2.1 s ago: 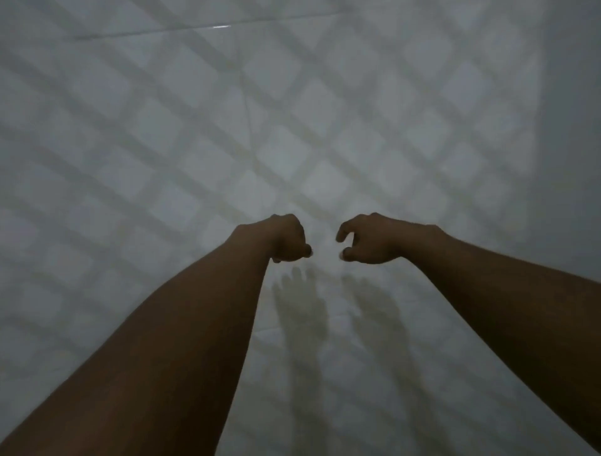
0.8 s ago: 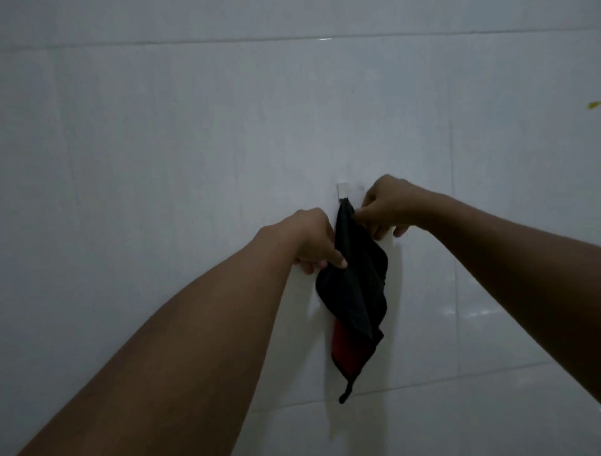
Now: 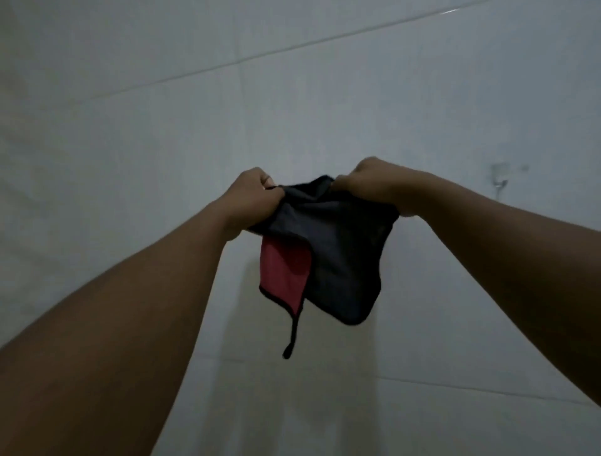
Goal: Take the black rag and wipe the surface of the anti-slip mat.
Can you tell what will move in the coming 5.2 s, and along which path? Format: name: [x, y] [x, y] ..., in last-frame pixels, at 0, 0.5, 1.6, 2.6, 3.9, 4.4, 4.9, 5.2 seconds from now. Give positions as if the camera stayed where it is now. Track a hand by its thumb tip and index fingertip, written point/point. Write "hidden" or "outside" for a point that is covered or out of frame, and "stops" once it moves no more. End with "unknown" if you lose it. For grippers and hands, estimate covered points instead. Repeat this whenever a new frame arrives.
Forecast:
black and red rag: [324, 246] outside hidden hidden hidden hidden hidden hidden
left hand: [280, 191]/[276, 192] outside unknown
right hand: [330, 184]/[348, 199] outside unknown

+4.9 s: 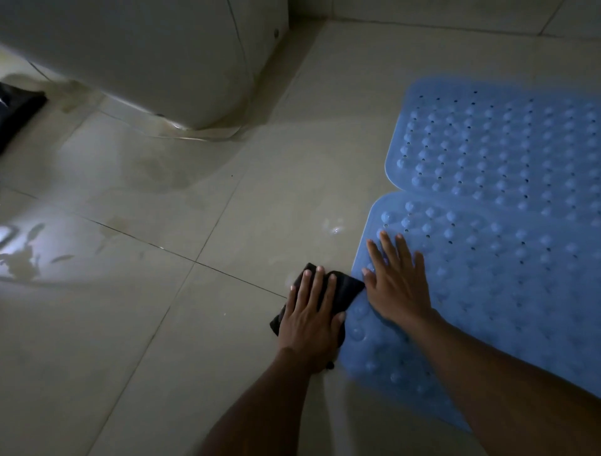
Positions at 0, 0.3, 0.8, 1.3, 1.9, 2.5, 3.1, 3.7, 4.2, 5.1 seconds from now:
black and red rag: [316, 301] [323, 281] [350, 202] [368, 167] [372, 156] [383, 113] [394, 85] [420, 55] [441, 54] [493, 51]
left hand: [343, 307]/[329, 277] [346, 287]/[339, 260] [369, 203]/[365, 181] [385, 168]/[375, 145] [390, 155]/[378, 139] [402, 120]/[398, 102] [408, 99]/[394, 86] [434, 67]/[430, 58] [467, 62]/[446, 57] [494, 122]/[475, 102]
right hand: [368, 267]/[373, 241] [379, 259]/[378, 240] [399, 181]/[403, 163] [425, 133]/[434, 119] [425, 137]/[436, 121] [424, 141]/[435, 123] [424, 136]/[431, 123] [465, 109]/[481, 94] [523, 108]/[538, 103] [514, 79]/[526, 67]

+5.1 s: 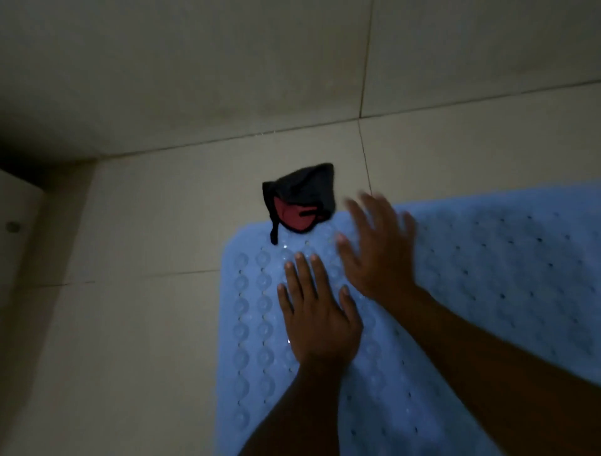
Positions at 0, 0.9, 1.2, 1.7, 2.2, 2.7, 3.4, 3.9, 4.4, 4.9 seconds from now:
black and red rag: [300, 197] [522, 159] outside outside outside outside outside outside outside outside
left hand: [342, 289]/[311, 259] [544, 274]/[524, 234] [552, 273]/[524, 232] [568, 276]/[536, 232] outside outside outside outside outside outside
right hand: [341, 235]/[351, 203] [521, 183]/[493, 160] outside outside outside outside outside outside outside outside

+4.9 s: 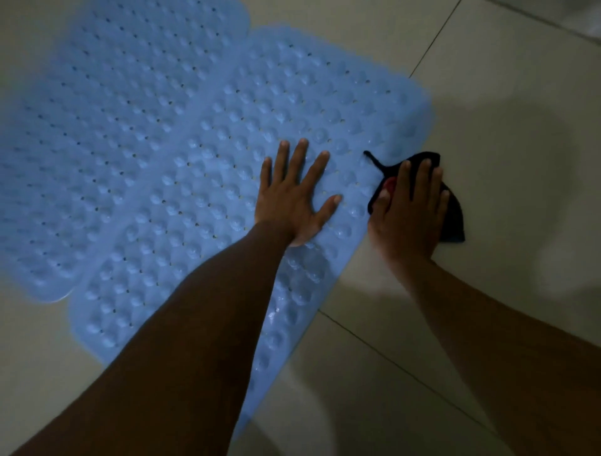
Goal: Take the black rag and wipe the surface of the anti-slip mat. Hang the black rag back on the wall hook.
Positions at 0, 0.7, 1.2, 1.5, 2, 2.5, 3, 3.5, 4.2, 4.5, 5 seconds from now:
black and red rag: [417, 199] [316, 371] [268, 442] [273, 432] [185, 447] [81, 357] [42, 312] outside hidden hidden hidden
left hand: [336, 195]/[321, 152] [248, 370]/[246, 328] outside/[244, 403] [273, 454]/[262, 406] outside/[161, 436] [73, 370]/[63, 351] [33, 322]/[22, 310] outside unknown
right hand: [389, 193]/[412, 166] [294, 378]/[309, 326] [266, 417]/[273, 419] [282, 337]/[284, 319] [180, 388]/[173, 348] [104, 330]/[99, 304] [106, 334]/[97, 306] outside unknown

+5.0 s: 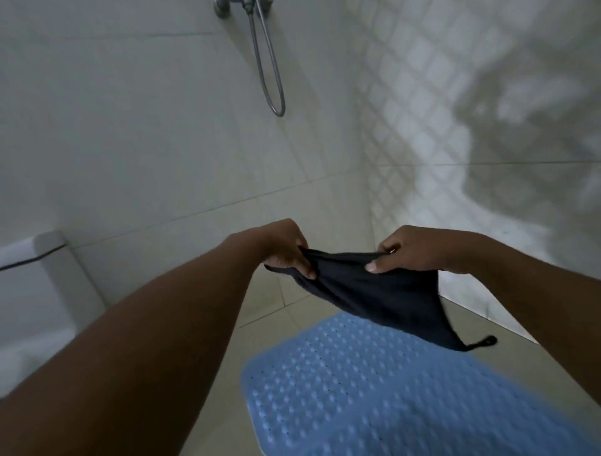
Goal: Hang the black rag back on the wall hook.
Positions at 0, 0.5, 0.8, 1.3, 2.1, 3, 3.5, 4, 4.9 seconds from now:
black and red rag: [380, 293] [373, 307] [369, 311] [396, 312] outside hidden hidden hidden hidden
left hand: [318, 275]/[301, 267] [347, 265]/[345, 270] [363, 270]/[387, 252] [356, 304]/[355, 293] outside outside unknown
right hand: [366, 268]/[379, 276] [414, 249]/[405, 245] [401, 283]/[391, 242] [413, 244]/[401, 244] outside unknown

